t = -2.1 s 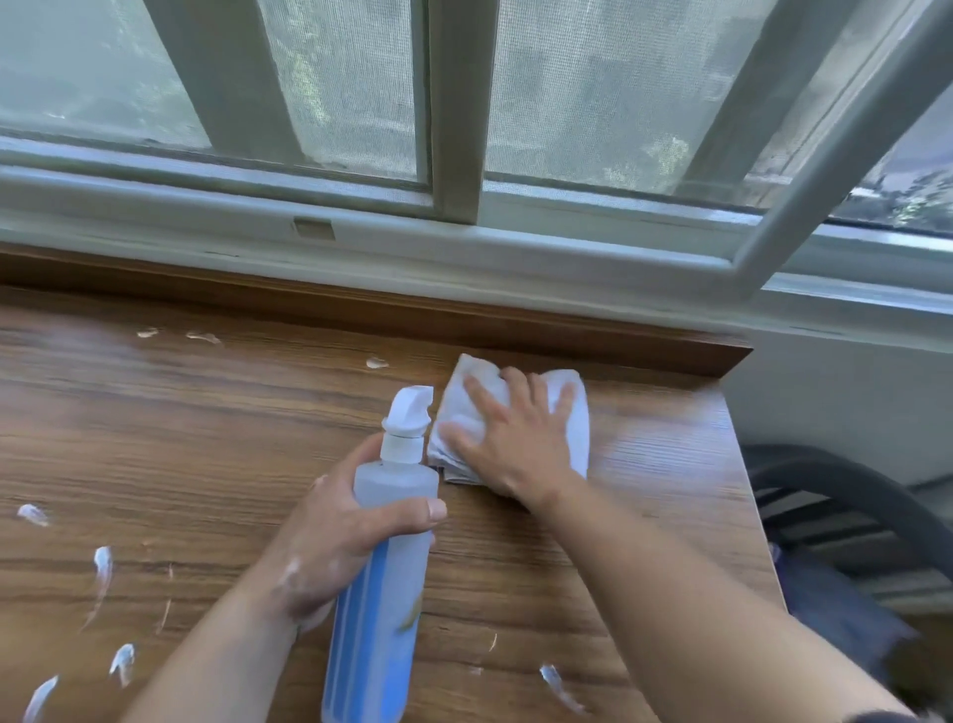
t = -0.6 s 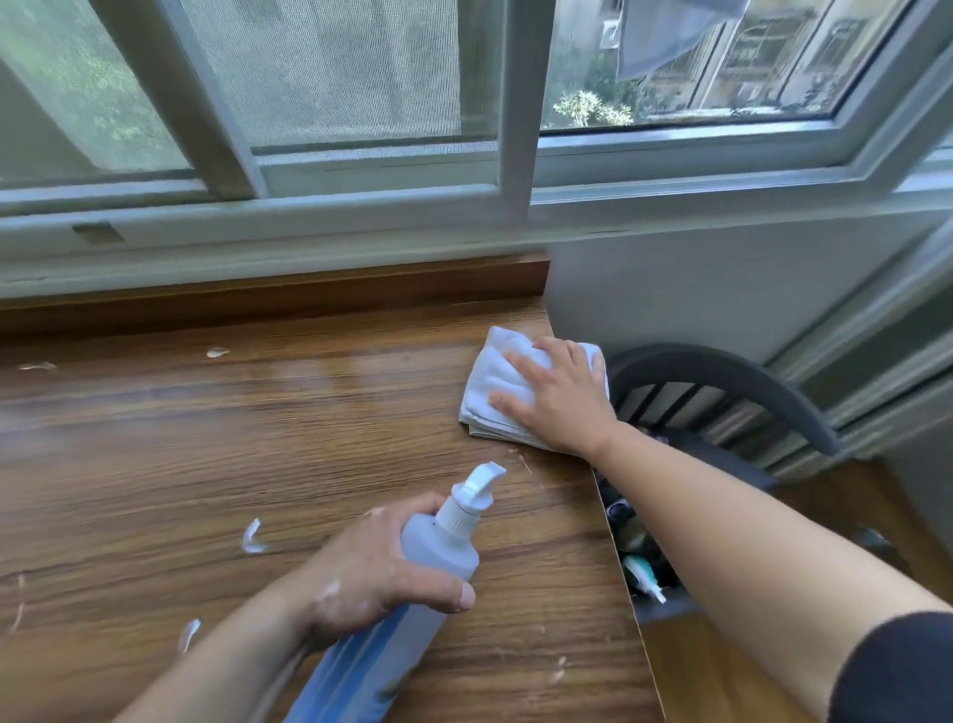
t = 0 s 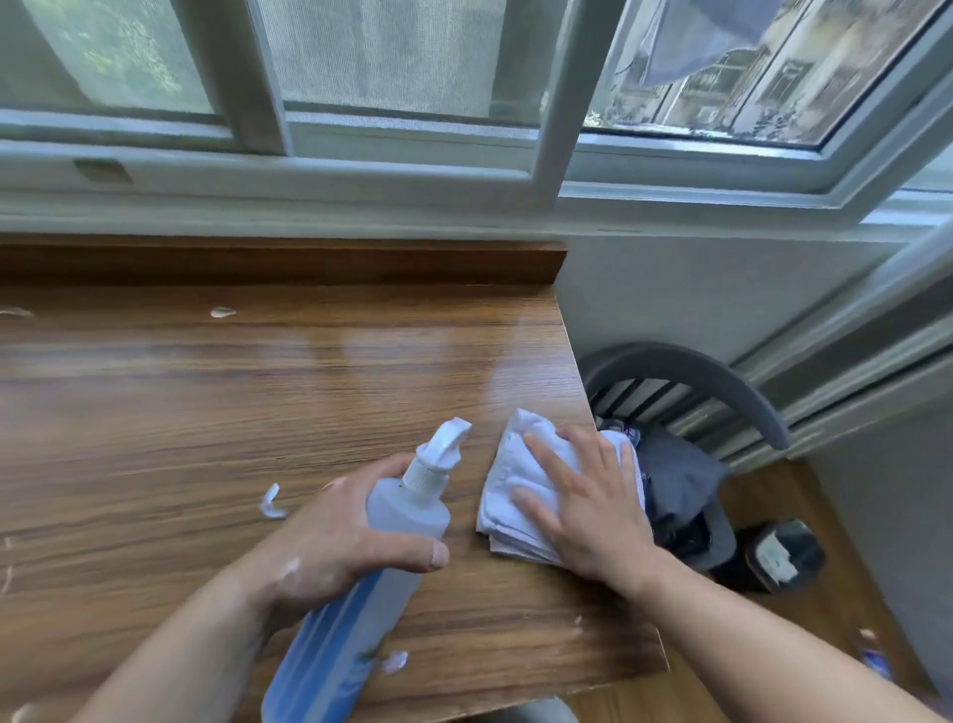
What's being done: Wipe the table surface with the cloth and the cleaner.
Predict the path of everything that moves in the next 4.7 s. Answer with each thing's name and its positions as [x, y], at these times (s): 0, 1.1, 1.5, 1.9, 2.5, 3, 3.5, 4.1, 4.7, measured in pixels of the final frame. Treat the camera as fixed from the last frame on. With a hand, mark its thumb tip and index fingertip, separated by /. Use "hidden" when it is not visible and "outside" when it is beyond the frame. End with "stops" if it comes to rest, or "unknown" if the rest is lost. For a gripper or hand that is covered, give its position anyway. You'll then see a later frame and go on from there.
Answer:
white folded cloth: [554, 489] [578, 533] [546, 425] [582, 549] [530, 438] [536, 462] [493, 557] [409, 430] [444, 464]
blue and white cleaner pump bottle: [363, 589] [368, 716] outside outside outside outside outside outside [241, 623]
left hand: [449, 562]/[452, 473] [474, 721]/[493, 606] outside/[484, 689] outside/[464, 675] outside/[380, 598] outside/[385, 610] outside/[326, 654] [272, 694]/[306, 593] [323, 573]/[331, 502]
right hand: [520, 487]/[530, 436] [541, 536]/[551, 483] [516, 419]/[527, 384] [546, 561]/[560, 501] [494, 433]/[517, 399] [499, 469]/[518, 432] [441, 572]/[461, 511] [359, 451]/[377, 399] [390, 476]/[413, 411]

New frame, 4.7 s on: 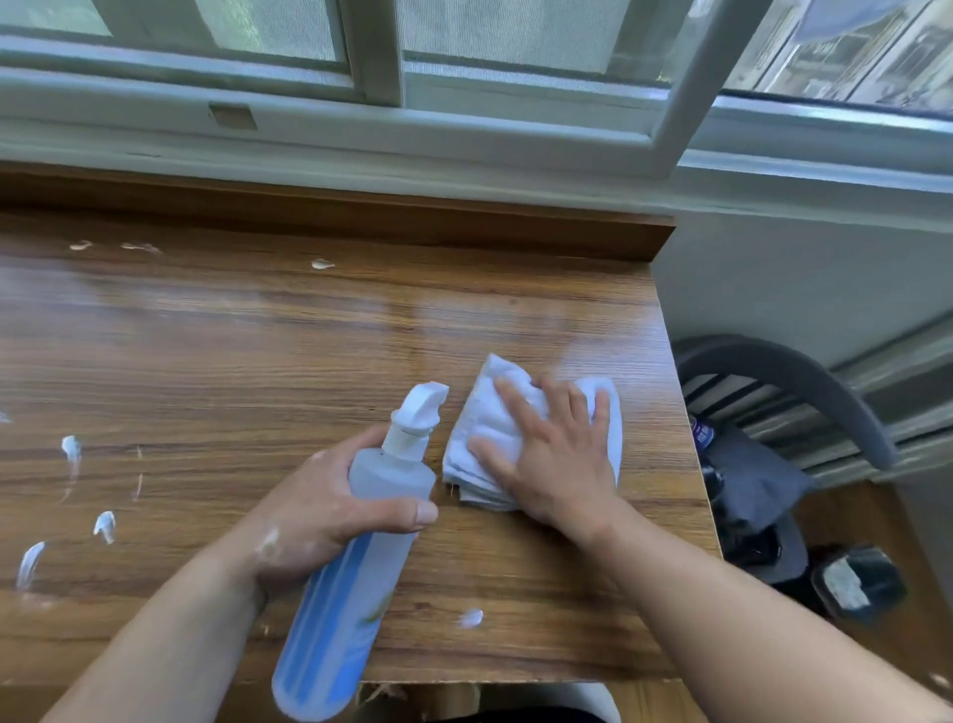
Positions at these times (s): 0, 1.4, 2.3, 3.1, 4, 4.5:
white folded cloth: [532, 434] [457, 349] [444, 330] [639, 579] [512, 583] [649, 561]
blue and white cleaner pump bottle: [357, 555] [301, 698] [261, 656] outside outside outside
left hand: [437, 520]/[435, 455] [389, 654]/[394, 548] [342, 623]/[351, 500] outside/[375, 715] outside/[327, 628] outside/[315, 609]
right hand: [478, 439]/[502, 378] [411, 359]/[425, 319] [397, 334]/[419, 297] [588, 578]/[615, 517] [458, 608]/[490, 524] [601, 570]/[627, 508]

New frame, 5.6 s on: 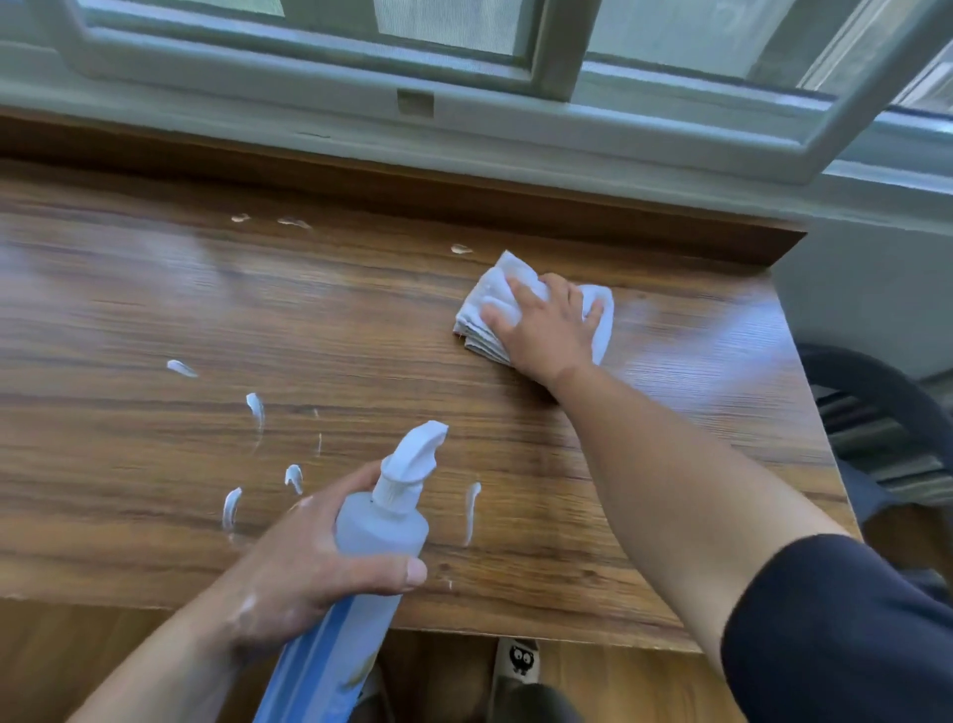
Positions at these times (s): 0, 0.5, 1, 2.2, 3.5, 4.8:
white folded cloth: [533, 313] [602, 529] [575, 343] [479, 455] [460, 513] [571, 316]
blue and white cleaner pump bottle: [351, 593] [355, 576] [334, 674] [209, 717] [185, 567] [375, 328]
left hand: [419, 587]/[434, 478] [435, 566]/[456, 461] [416, 661]/[440, 548] [290, 701]/[343, 570] [250, 573]/[323, 477] [440, 296]/[442, 277]
right hand: [488, 308]/[506, 284] [548, 548]/[563, 486] [531, 338]/[556, 310] [416, 470]/[439, 416] [405, 504]/[444, 446] [533, 308]/[559, 279]

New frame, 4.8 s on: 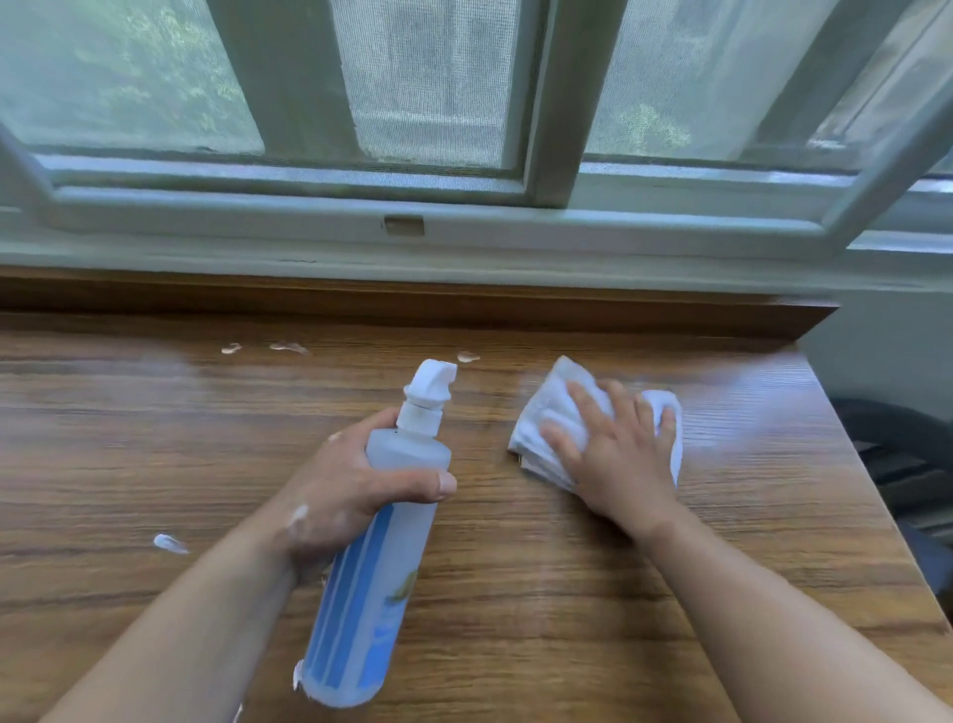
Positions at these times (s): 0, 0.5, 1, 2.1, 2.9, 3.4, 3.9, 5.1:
white folded cloth: [593, 428] [528, 391] [495, 397] [522, 410] [489, 446] [617, 596] [669, 716] [626, 656]
blue and white cleaner pump bottle: [380, 537] [339, 529] [335, 532] [339, 553] outside outside outside outside
left hand: [453, 496]/[451, 444] [404, 485]/[407, 430] [394, 502]/[404, 435] [397, 540]/[410, 452] [395, 692]/[402, 565] outside outside outside
right hand: [551, 424]/[574, 383] [485, 389]/[501, 354] [470, 383]/[488, 344] [494, 389]/[518, 352] [422, 464]/[452, 402] [554, 596]/[589, 531] [598, 676]/[656, 615] [571, 620]/[624, 572]

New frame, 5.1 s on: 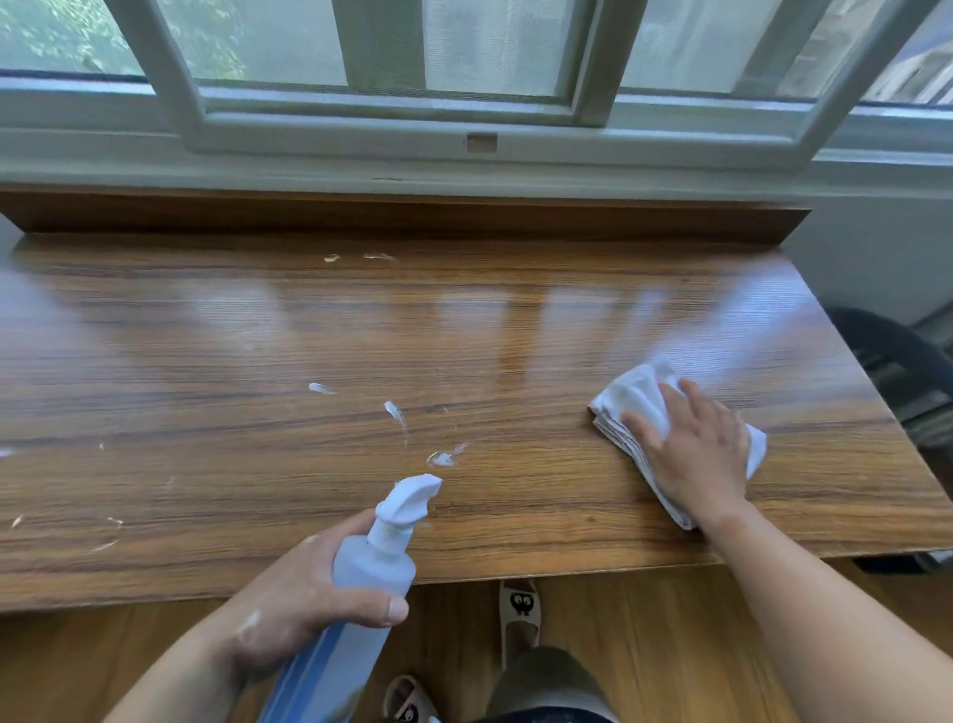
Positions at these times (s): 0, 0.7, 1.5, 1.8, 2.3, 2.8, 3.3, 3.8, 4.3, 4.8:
white folded cloth: [672, 440] [488, 337] [456, 432] [440, 321] [512, 453] [441, 403] [416, 409] [408, 367] [487, 442] [489, 496]
blue and white cleaner pump bottle: [344, 632] [329, 580] [264, 545] [284, 531] [261, 576] [261, 539] [222, 564] [223, 585] [236, 656] [191, 680]
left hand: [405, 614]/[427, 527] [380, 559]/[392, 511] [309, 527]/[338, 472] [335, 503]/[355, 446] [320, 549]/[343, 484] [315, 508]/[335, 447] [282, 530]/[300, 453] [281, 551]/[298, 467] [311, 630]/[337, 532] [253, 671]/[296, 562]
right hand: [633, 412]/[663, 394] [451, 323]/[472, 303] [410, 447]/[430, 402] [395, 323]/[417, 293] [468, 473]/[489, 439] [388, 426]/[403, 380] [368, 441]/[378, 398] [358, 375]/[377, 338] [442, 464]/[460, 421] [431, 514]/[459, 470]

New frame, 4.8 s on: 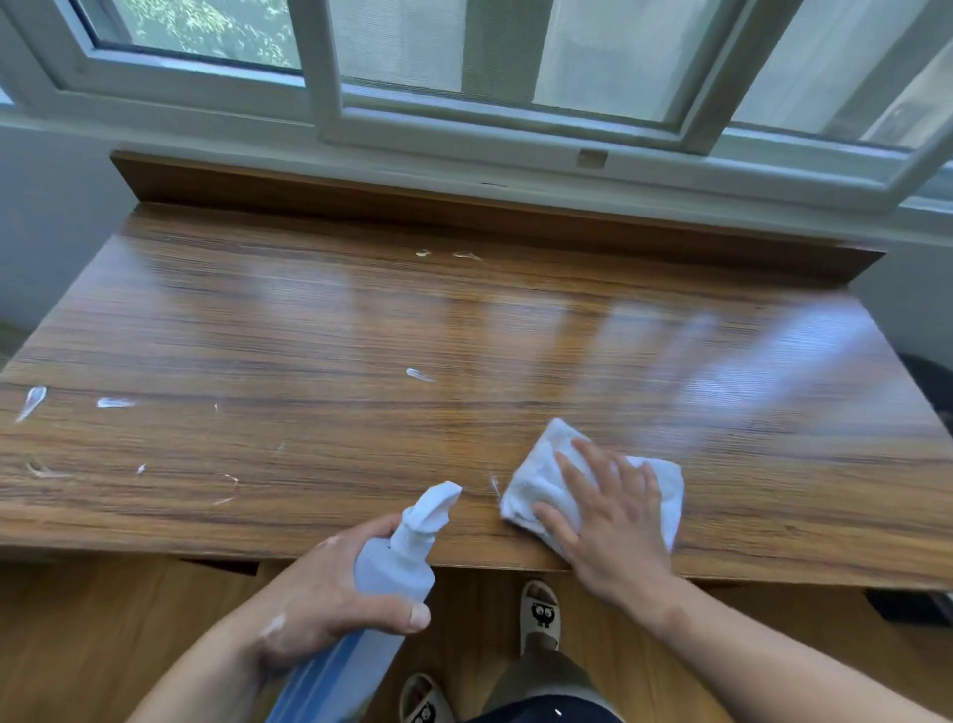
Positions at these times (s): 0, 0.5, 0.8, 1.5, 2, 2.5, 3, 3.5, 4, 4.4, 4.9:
white folded cloth: [591, 493] [527, 482] [716, 487] [540, 464] [675, 319] [672, 312] [594, 295] [454, 265] [648, 302] [421, 271] [566, 304]
blue and white cleaner pump bottle: [362, 629] [343, 591] [350, 613] [463, 455] [485, 322] [479, 296] [420, 286] [369, 265] [397, 278] [347, 291] [368, 297]
left hand: [429, 625]/[436, 533] [403, 576]/[423, 500] [413, 601]/[433, 513] [516, 448]/[515, 402] [527, 295]/[514, 281] [521, 259]/[499, 263] [462, 266]/[457, 261] [400, 246]/[409, 249] [430, 273]/[443, 253] [378, 282]/[388, 249] [397, 287]/[414, 265]
right hand: [538, 504]/[556, 466] [486, 494]/[498, 448] [678, 459]/[705, 437] [489, 477]/[508, 433] [643, 299]/[663, 286] [636, 298]/[657, 284] [557, 282]/[574, 270] [424, 263]/[433, 246] [625, 272]/[646, 272] [384, 271]/[399, 258] [543, 278]/[556, 273]

